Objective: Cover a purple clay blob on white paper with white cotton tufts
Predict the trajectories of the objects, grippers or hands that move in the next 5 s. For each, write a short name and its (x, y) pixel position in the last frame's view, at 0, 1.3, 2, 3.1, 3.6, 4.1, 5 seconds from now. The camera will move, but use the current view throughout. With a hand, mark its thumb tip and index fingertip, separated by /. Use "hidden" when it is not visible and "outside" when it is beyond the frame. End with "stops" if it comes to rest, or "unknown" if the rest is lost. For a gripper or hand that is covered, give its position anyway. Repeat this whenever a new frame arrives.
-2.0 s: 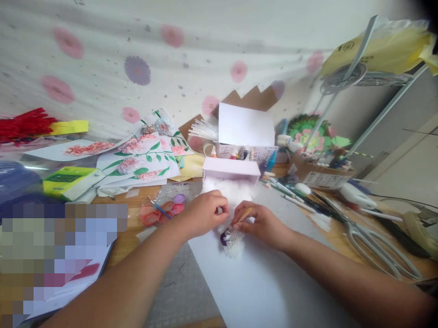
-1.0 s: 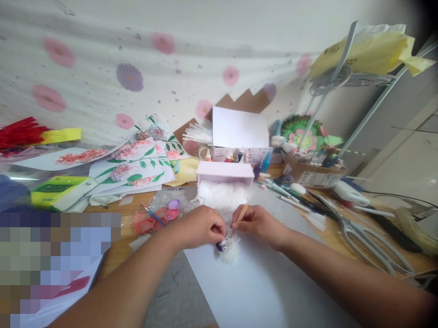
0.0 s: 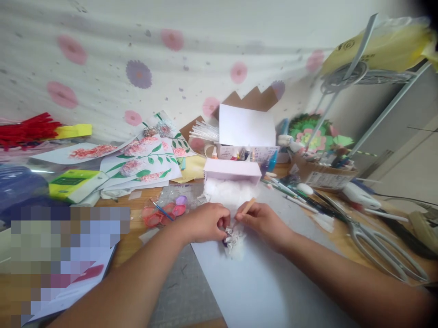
wooden-handled craft needle tool: (245, 211) (262, 222) outside (317, 282) (311, 232) (290, 235) (270, 235)
white paper sheet: (267, 278) (267, 278) (277, 280) (260, 238) (267, 250) stops
purple clay blob with white tufts: (232, 241) (232, 241) (231, 241) (246, 247) (243, 247) (249, 250) (249, 250)
left hand: (223, 236)/(226, 231) (225, 216)/(227, 219) (195, 288)/(213, 266) (222, 298)/(228, 311) (203, 220)/(198, 209) (223, 220)/(221, 226) (245, 238)/(246, 236)
right hand: (234, 217)/(237, 222) (260, 219)/(266, 229) outside/(255, 301) (307, 259)/(319, 273) (302, 220)/(287, 225) (279, 244)/(282, 252) (259, 243)/(257, 243)

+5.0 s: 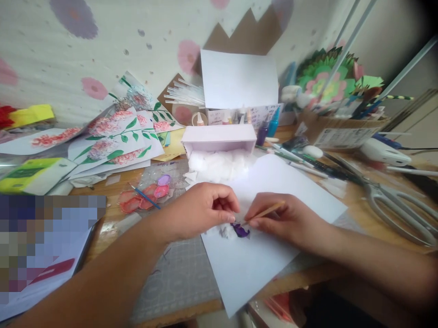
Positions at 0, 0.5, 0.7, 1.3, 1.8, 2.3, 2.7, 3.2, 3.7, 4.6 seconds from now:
wooden-handled craft needle tool: (265, 212) (260, 207) (261, 208) (261, 207) (264, 203) (251, 215) (241, 206) (253, 207) (258, 210) (257, 211)
left hand: (234, 218)/(236, 215) (236, 224)/(236, 217) (214, 226)/(227, 224) (212, 222)/(216, 226) (233, 215)/(233, 219) (231, 213)/(234, 217) (230, 219)/(229, 217) (241, 229)/(234, 217) (232, 218)/(230, 218) (235, 224)/(232, 217)
right hand: (250, 223)/(248, 223) (248, 214)/(246, 216) (248, 215)/(245, 216) (249, 215)/(246, 215) (252, 211)/(250, 214) (244, 221)/(241, 227) (237, 216)/(239, 225) (244, 215)/(243, 221) (248, 221)/(250, 229) (248, 220)/(248, 228)

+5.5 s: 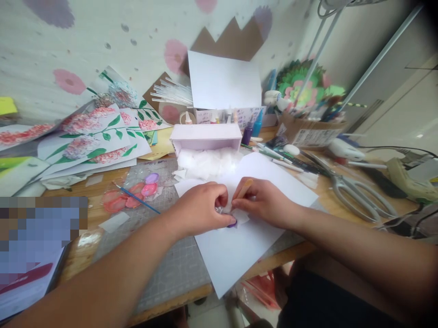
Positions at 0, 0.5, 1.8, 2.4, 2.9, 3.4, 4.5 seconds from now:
wooden-handled craft needle tool: (242, 191) (250, 153) (233, 197) (239, 183) (235, 188) hidden (254, 174)
white cotton tuft: hidden (231, 164) (222, 207) (225, 203) (224, 208) hidden hidden
white cotton tuft: hidden hidden hidden hidden hidden (216, 168) (226, 206)
left hand: (232, 218)/(224, 209) (227, 207)/(219, 204) (220, 204)/(220, 202) (221, 210)/(219, 205) (223, 215)/(219, 207) (219, 211)/(217, 207) (225, 199)/(223, 205)
right hand: (235, 204)/(237, 208) (242, 151)/(243, 156) (227, 208)/(228, 214) (230, 195)/(233, 198) (227, 196)/(231, 200) (228, 169)/(225, 172) (240, 183)/(239, 189)

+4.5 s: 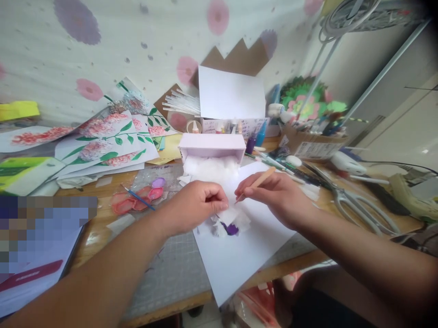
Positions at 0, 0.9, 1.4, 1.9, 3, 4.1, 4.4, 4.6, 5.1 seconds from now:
wooden-handled craft needle tool: (257, 183) (241, 212) (237, 202) (240, 201) (249, 170) (248, 176) (248, 179) (248, 180) (253, 179)
thin white stick: hidden hidden (221, 210) (220, 210) (209, 188) (208, 192) (207, 189) (206, 188) hidden
white cotton tuft: (229, 212) (226, 223) (227, 221) (226, 220) hidden hidden hidden hidden hidden
white cotton tuft: hidden hidden hidden hidden (228, 176) (225, 183) (225, 187) (225, 187) (226, 190)
left hand: (228, 205)/(226, 211) (221, 219)/(227, 223) (227, 224)/(223, 218) (227, 225)/(224, 218) (217, 193)/(214, 195) (211, 193)/(216, 197) (208, 191)/(213, 189) (210, 190)/(215, 189) (225, 198)/(227, 183)
right hand: (243, 192)/(242, 197) (235, 221)/(232, 224) (231, 212)/(235, 217) (230, 212)/(233, 217) (241, 173)/(240, 178) (236, 177)/(240, 183) (237, 185)/(241, 191) (238, 189)/(240, 194) (239, 185)/(243, 190)

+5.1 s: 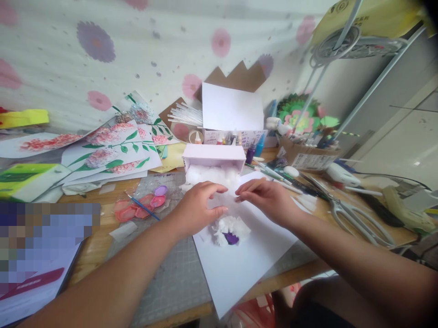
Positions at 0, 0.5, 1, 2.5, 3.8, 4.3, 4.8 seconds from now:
wooden-handled craft needle tool: (253, 189) (246, 214) (251, 206) (245, 202) (245, 190) (243, 193) (242, 196)
white cotton tuft: (228, 200) (229, 220) (234, 224) (235, 225) hidden hidden hidden
left hand: (226, 207)/(228, 192) (227, 213)/(224, 216) (228, 229)/(229, 232) (231, 232)/(226, 228) (218, 204)/(218, 207) stops
right hand: (240, 194)/(243, 200) (237, 229)/(240, 231) (241, 218)/(247, 222) (236, 210)/(240, 214) (238, 198)/(240, 202) (236, 201)/(237, 204) (235, 205)/(236, 209)

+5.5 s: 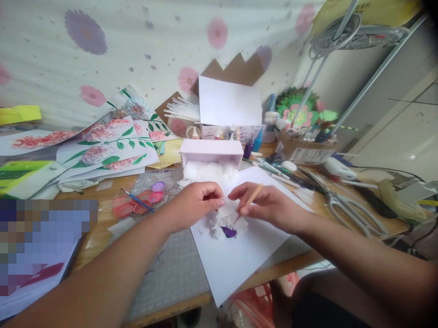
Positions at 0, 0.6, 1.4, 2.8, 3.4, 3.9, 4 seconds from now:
wooden-handled craft needle tool: (250, 200) (242, 204) (244, 213) (251, 170) (248, 170) (253, 170) (253, 173)
thin white stick: hidden hidden hidden (218, 212) (207, 193) hidden hidden
white cotton tuft: (227, 210) (230, 224) (231, 225) hidden hidden hidden hidden
white cotton tuft: hidden hidden hidden (231, 175) (227, 179) (224, 189) (222, 193)
left hand: (223, 202)/(221, 207) (231, 229)/(230, 232) (225, 228)/(230, 228) (225, 223)/(222, 220) (215, 196)/(212, 200) (227, 205)/(222, 183) (228, 205)/(226, 189)
right hand: (241, 214)/(240, 215) (233, 218)/(234, 220) (238, 225)/(235, 227) (241, 171)/(241, 176) (238, 169)/(241, 174) (241, 173)/(245, 179) (237, 177)/(238, 182)

